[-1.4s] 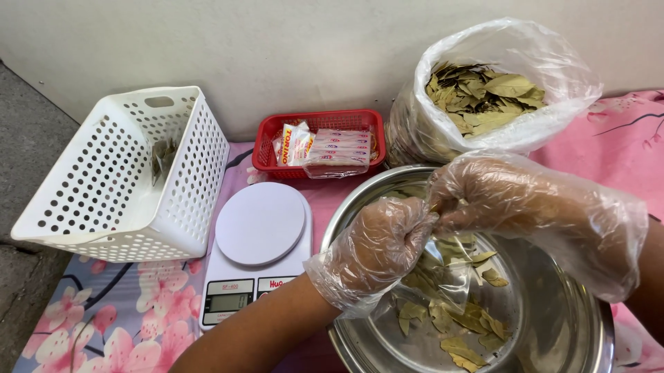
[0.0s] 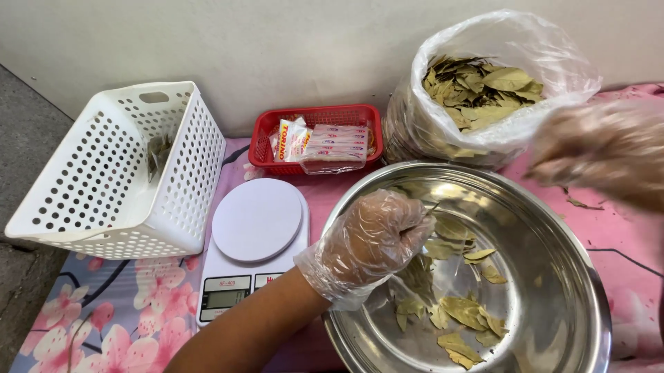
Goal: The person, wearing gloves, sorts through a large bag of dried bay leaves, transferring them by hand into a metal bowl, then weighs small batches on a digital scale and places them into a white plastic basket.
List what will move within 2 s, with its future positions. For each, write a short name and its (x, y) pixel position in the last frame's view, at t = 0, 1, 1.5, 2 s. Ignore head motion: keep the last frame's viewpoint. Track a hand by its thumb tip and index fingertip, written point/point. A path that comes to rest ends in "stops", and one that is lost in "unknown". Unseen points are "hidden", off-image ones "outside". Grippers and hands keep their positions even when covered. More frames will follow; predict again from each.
small clear plastic bag of bay leaves: (413, 271) (414, 263) (408, 251) (411, 249)
left hand: (429, 220)/(398, 235) (414, 230)/(416, 232) (400, 214)/(400, 224) (402, 231)/(409, 239)
right hand: (538, 179)/(532, 179) (468, 227)/(467, 218) (472, 190)/(491, 182) (455, 235)/(448, 243)

